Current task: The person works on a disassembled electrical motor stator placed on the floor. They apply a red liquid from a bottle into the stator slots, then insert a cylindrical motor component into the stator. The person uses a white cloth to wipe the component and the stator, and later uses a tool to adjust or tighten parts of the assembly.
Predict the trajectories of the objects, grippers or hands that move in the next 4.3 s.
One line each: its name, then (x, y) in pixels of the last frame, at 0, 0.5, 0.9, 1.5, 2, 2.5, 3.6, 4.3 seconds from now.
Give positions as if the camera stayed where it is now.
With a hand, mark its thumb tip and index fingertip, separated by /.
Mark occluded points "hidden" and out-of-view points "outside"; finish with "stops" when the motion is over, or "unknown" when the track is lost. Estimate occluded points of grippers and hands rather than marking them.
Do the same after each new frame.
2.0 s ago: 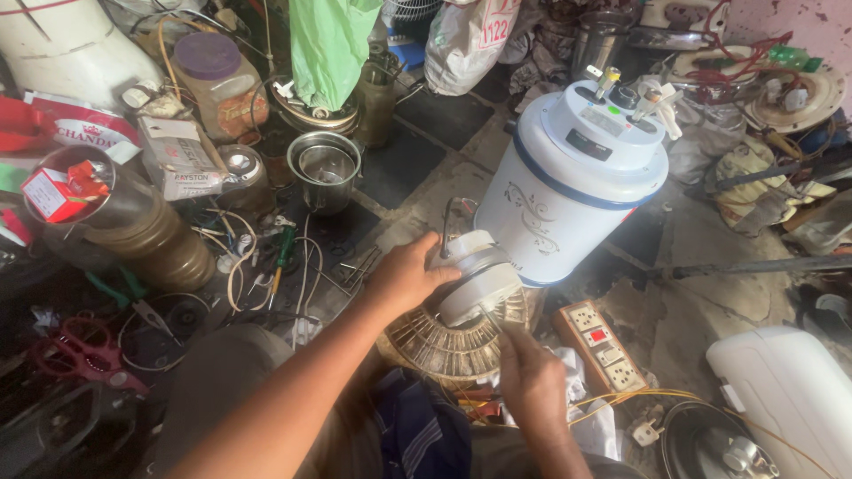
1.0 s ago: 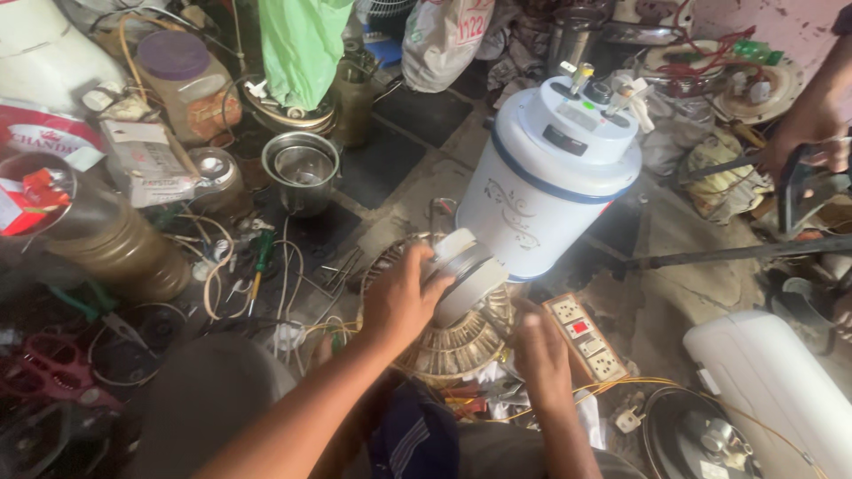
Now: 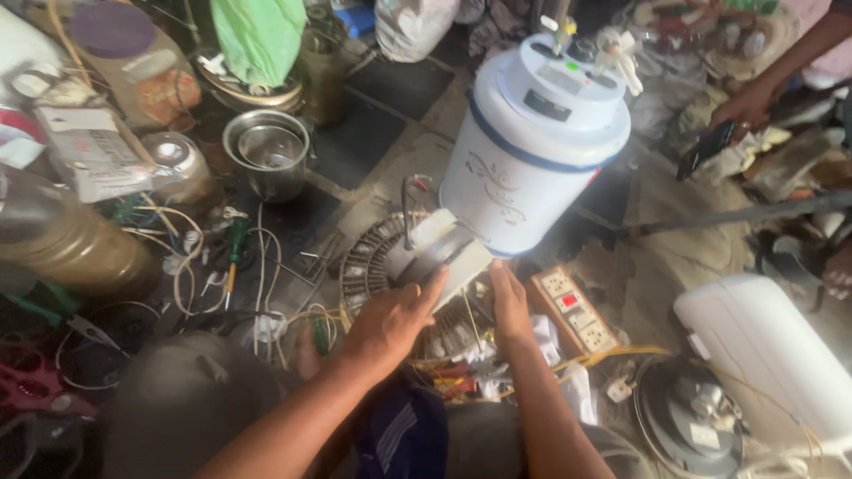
white and grey electric motor with shaft and black lead: (441, 258) (440, 263) (442, 264) (452, 265) (458, 260) (458, 263) (425, 255) (424, 255)
left hand: (428, 320)/(439, 267) (439, 320)/(438, 271) (441, 321)/(427, 292) (436, 308)/(430, 283) (448, 236)/(446, 211) (445, 236)/(444, 212) (410, 247)/(408, 215) (402, 246)/(394, 224)
right hand: (498, 263)/(479, 263) (508, 277)/(502, 286) (490, 322)/(489, 313) (480, 321)/(482, 307) (499, 292)/(499, 282) (496, 298)/(496, 285) (471, 291)/(473, 298) (464, 288)/(463, 296)

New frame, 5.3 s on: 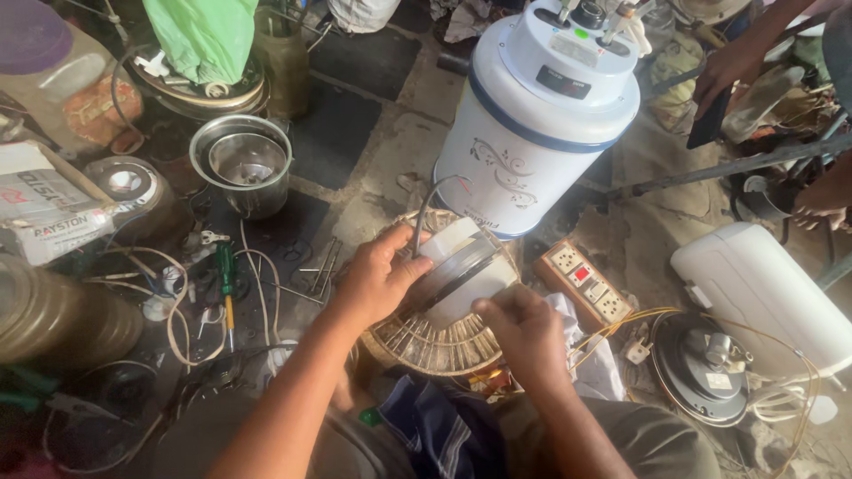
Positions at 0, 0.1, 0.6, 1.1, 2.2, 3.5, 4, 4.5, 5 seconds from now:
left hand: (430, 262)/(426, 239) (430, 263)/(427, 239) (428, 260)/(432, 238) (345, 231)/(349, 218) (433, 216)/(450, 207) (463, 212)/(438, 198) (487, 214)/(474, 205) stops
right hand: (478, 307)/(493, 311) (477, 312)/(517, 273) (460, 333)/(471, 227) (473, 322)/(481, 224) (455, 320)/(474, 223) (542, 271)/(547, 266) (537, 264)/(528, 257) (530, 260)/(527, 249) (524, 266)/(524, 257)

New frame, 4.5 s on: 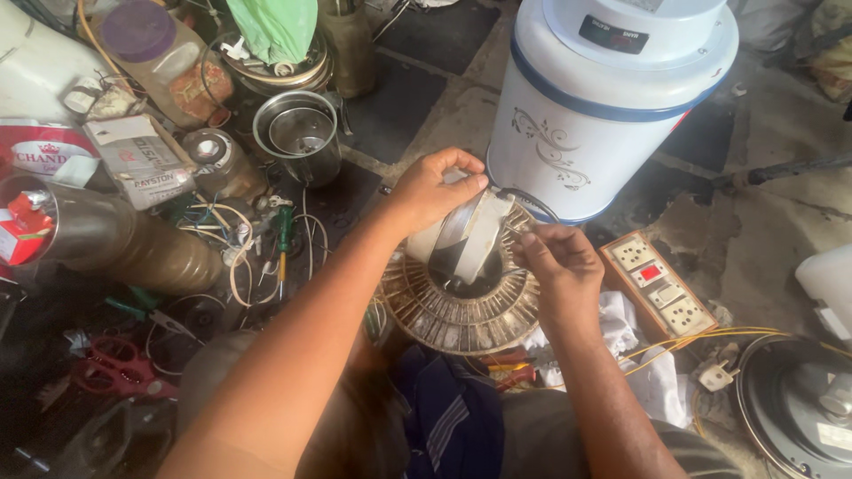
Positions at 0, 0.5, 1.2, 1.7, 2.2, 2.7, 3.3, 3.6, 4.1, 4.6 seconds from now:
right hand: (531, 238)/(532, 226) (521, 244)/(525, 234) (519, 244)/(523, 234) (517, 244)/(520, 232) (518, 243)/(526, 233) (519, 245)/(528, 234) (530, 230)/(524, 242) (533, 228)/(532, 215) (469, 257)/(526, 202) (468, 262)/(531, 198)

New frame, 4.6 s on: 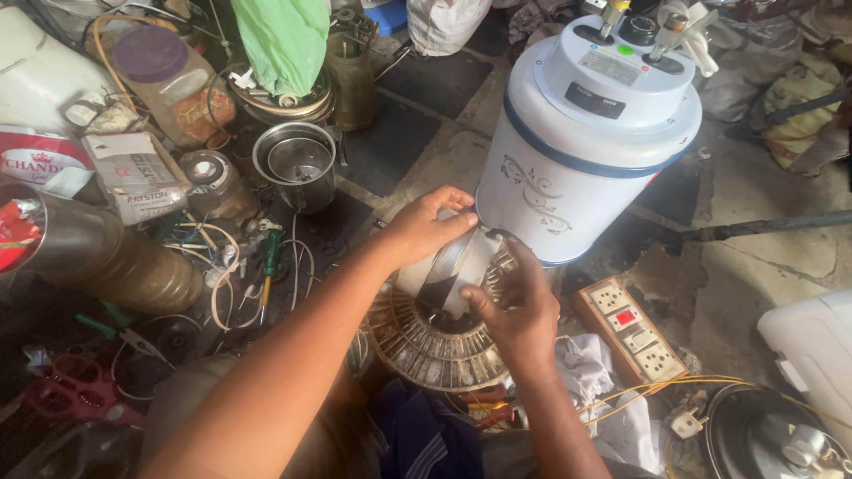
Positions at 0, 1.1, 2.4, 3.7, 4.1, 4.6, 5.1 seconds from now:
right hand: (458, 294)/(519, 238) (480, 286)/(512, 254) (504, 268)/(507, 251) (501, 263)/(489, 282) (502, 260)/(486, 288) (505, 254)/(497, 269) (505, 256)/(491, 279)

